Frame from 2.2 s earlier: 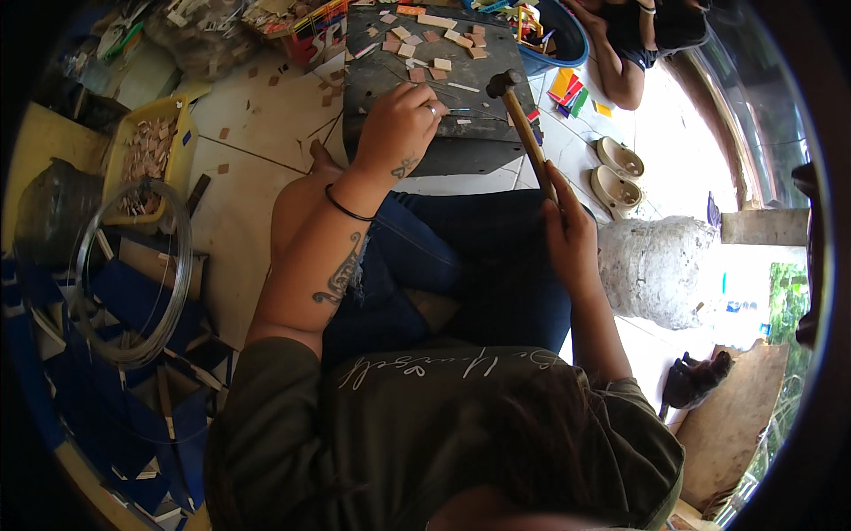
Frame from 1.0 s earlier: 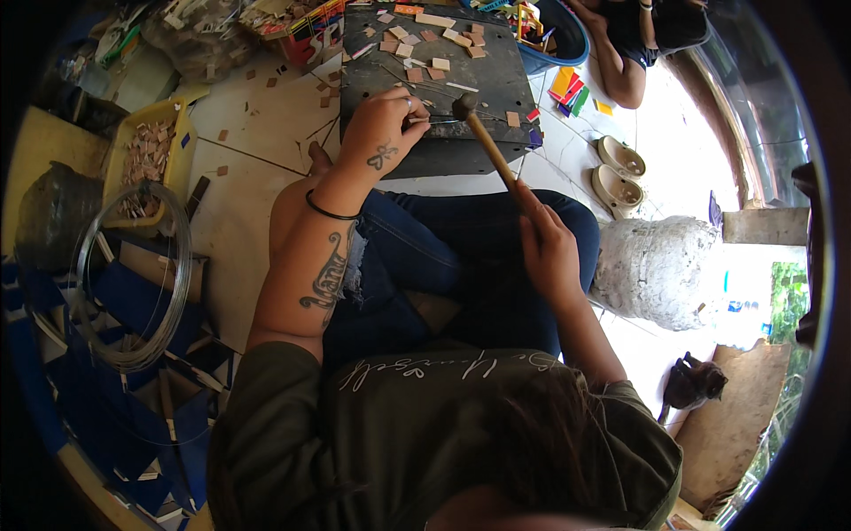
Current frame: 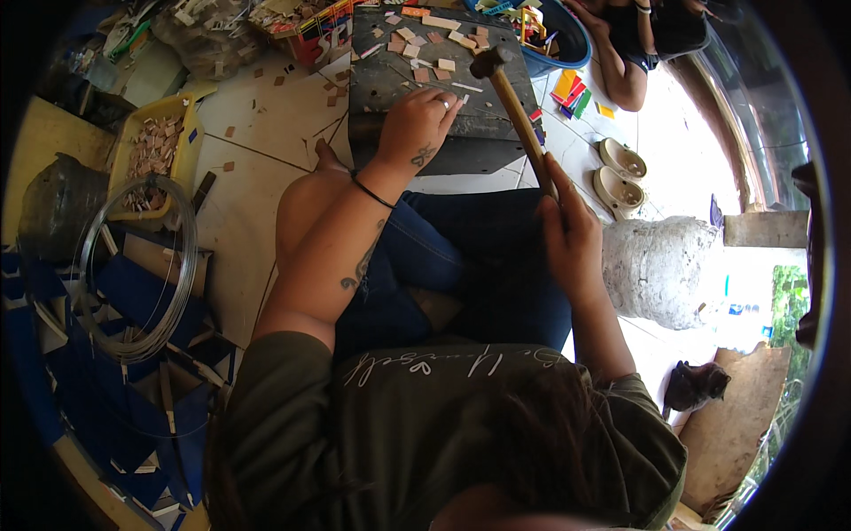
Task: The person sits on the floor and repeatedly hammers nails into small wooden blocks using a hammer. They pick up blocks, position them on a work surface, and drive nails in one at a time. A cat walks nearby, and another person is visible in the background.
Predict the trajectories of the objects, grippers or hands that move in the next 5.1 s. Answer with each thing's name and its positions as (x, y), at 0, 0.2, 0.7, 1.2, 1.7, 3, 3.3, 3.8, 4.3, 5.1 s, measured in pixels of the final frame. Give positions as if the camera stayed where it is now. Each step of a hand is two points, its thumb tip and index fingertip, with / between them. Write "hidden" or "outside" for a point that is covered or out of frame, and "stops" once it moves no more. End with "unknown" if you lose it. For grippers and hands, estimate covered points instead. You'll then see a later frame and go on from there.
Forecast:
wooden-handled hammer: (521, 123) (518, 125) (532, 99) (509, 114) (504, 102) (483, 78) stops
small wooden block: hidden hidden hidden hidden hidden (464, 37) (440, 81) (442, 116) stops
thin metal nail: hidden hidden hidden hidden hidden (488, 84) (478, 95) (480, 108) (458, 114) (456, 111)
left hand: (461, 103)/(451, 106) (461, 104)/(450, 107) (461, 106)/(453, 106) (186, 94)/(203, 78) (292, 64)/(301, 57) (468, 37)/(459, 31) (452, 78)/(444, 71) (447, 121)/(447, 109) stops
right hand: (548, 203)/(548, 159) (548, 198)/(547, 150) (554, 173)/(555, 133) (541, 145)/(560, 114) (515, 140)/(518, 108) (491, 95)/(491, 88) (491, 108)/(485, 95) (489, 105)/(492, 99) (468, 107)/(474, 102) unknown

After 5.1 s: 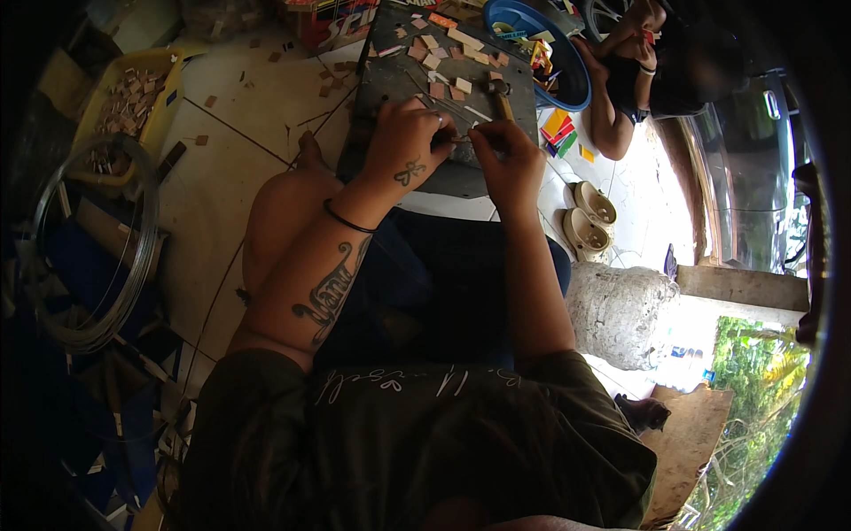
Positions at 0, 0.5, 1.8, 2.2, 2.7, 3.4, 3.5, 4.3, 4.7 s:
wooden-handled hammer: (507, 113) (507, 113) (507, 113) (507, 113) (517, 151) (545, 165) (545, 168) (533, 180) (552, 185)
small wooden block: (448, 138) (451, 135) (453, 141) (458, 137) (471, 133) (469, 131) (469, 131) (465, 133) (462, 136)
left hand: (451, 145)/(451, 137) (451, 144)/(454, 134) (457, 145)/(457, 135) (468, 143)/(464, 134) stops

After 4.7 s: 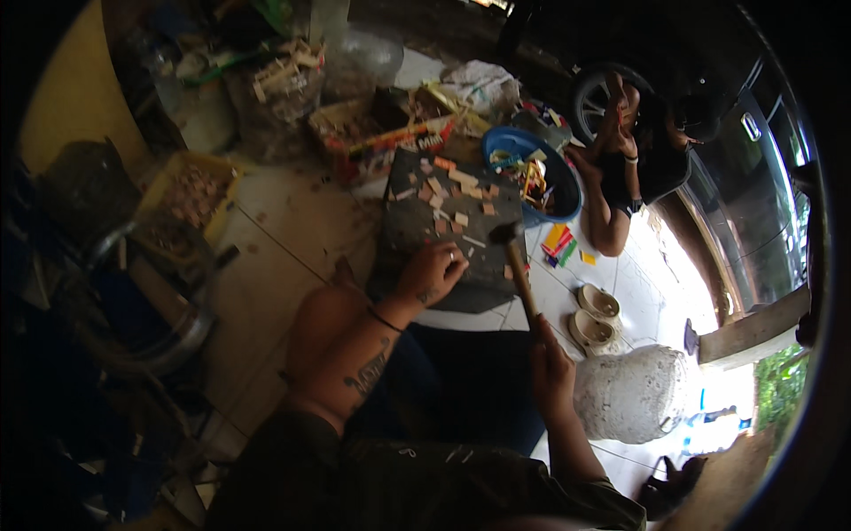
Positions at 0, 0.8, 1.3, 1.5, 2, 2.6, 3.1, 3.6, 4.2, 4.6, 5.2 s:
wooden-handled hammer: (524, 288) (516, 294) (515, 264) (516, 255) stops
small wooden block: (461, 260) (447, 260) (399, 248) hidden hidden hidden hidden hidden hidden hidden hidden
small wooden block: hidden hidden hidden hidden hidden hidden hidden (469, 205) (453, 268) stops
thin metal nail: hidden hidden hidden hidden hidden (442, 221) (516, 254) (521, 251) (471, 263) stops
left hand: (465, 264)/(459, 266) (456, 260)/(450, 262) (402, 237)/(397, 239) (255, 162)/(263, 165) (319, 210)/(319, 204) (373, 232)/(368, 209) (461, 217)/(463, 197) (474, 212)/(470, 206) (458, 273)/(457, 266) stops
right hand: (536, 348)/(540, 317) (515, 342)/(522, 312) (517, 299)/(533, 274) (531, 299)/(554, 277) (498, 280)/(503, 259) (453, 237)/(452, 237) (524, 251)/(522, 246) (525, 249)/(524, 247) (476, 263)/(481, 259) stops

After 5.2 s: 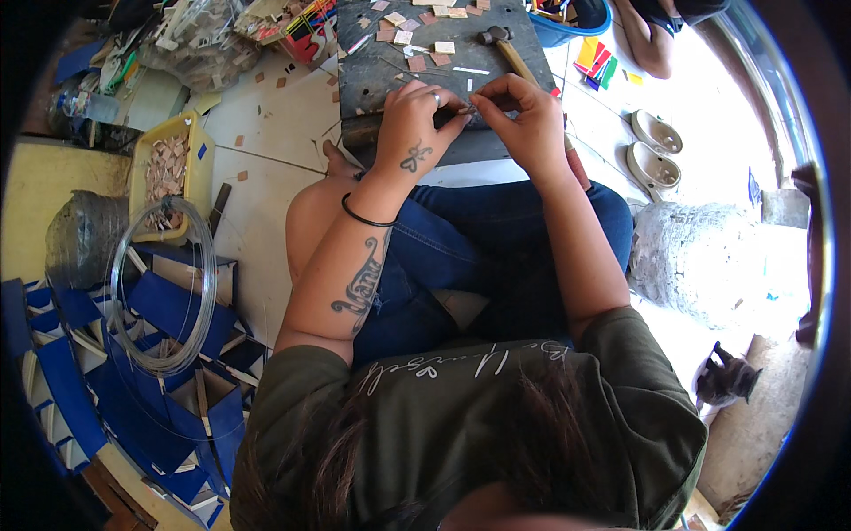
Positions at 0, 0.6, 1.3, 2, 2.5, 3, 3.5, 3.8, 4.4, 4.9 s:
wooden-handled hammer: (524, 73) (524, 73) (554, 128) (553, 147) (549, 151) (562, 103) (525, 99) stops
left hand: (467, 115)/(458, 111) (474, 107)/(466, 105) (472, 104)/(465, 108) (470, 106)/(464, 109) (471, 106)/(464, 110) (475, 109)/(471, 109) (177, 112)/(197, 99) (246, 146)/(250, 128) (322, 171)/(323, 177) (354, 177)/(303, 127)
right hand: (475, 101)/(481, 97) (477, 104)/(484, 89) (590, 204)/(585, 177) (594, 221)/(593, 184) (590, 221)/(589, 185) (584, 171)/(587, 136) (580, 134)/(592, 108) (558, 138)/(572, 111) (735, 207)/(752, 201) (665, 280)/(666, 285)

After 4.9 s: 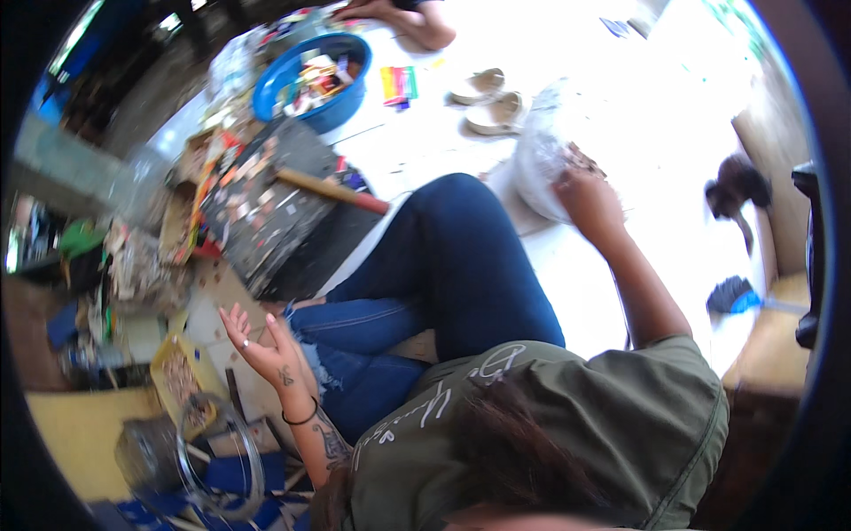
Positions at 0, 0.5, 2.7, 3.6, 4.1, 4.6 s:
large whitish plastic jug: (565, 149) (600, 215) (580, 211) (586, 211) (562, 224) (569, 152)
handful of small wooden blocks: hidden hidden hidden hidden (619, 183) (642, 59)
left hand: (269, 315)/(221, 306) (544, 276)/(570, 253) (572, 277)/(563, 270) (570, 269)/(563, 263) (572, 253)/(569, 240) (601, 202)/(630, 156)
right hand: (556, 187)/(567, 188) (553, 298)/(543, 280) (563, 193)/(562, 193) (566, 176)/(559, 180) (625, 175)/(616, 175) (661, 53)/(643, 44)

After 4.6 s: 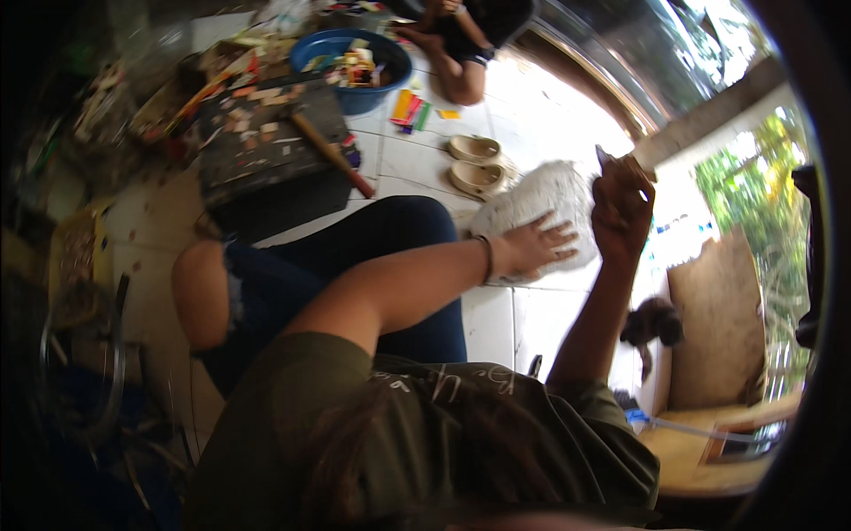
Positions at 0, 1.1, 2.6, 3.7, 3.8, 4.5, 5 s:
handful of small wooden blocks: (625, 175) (263, 104) (283, 110) (263, 117) stops
pale rectangular wooden piece: hidden hidden hidden (248, 109) (247, 108) (312, 59) hidden
left hand: (536, 277)/(576, 249) (381, 283)/(385, 241) unknown
right hand: (641, 177)/(631, 166) (272, 114)/(270, 93) (289, 93)/(283, 86) (253, 113)/(249, 99) (251, 114)/(248, 99) (306, 51)/(297, 59) (397, 21)/(397, 27)

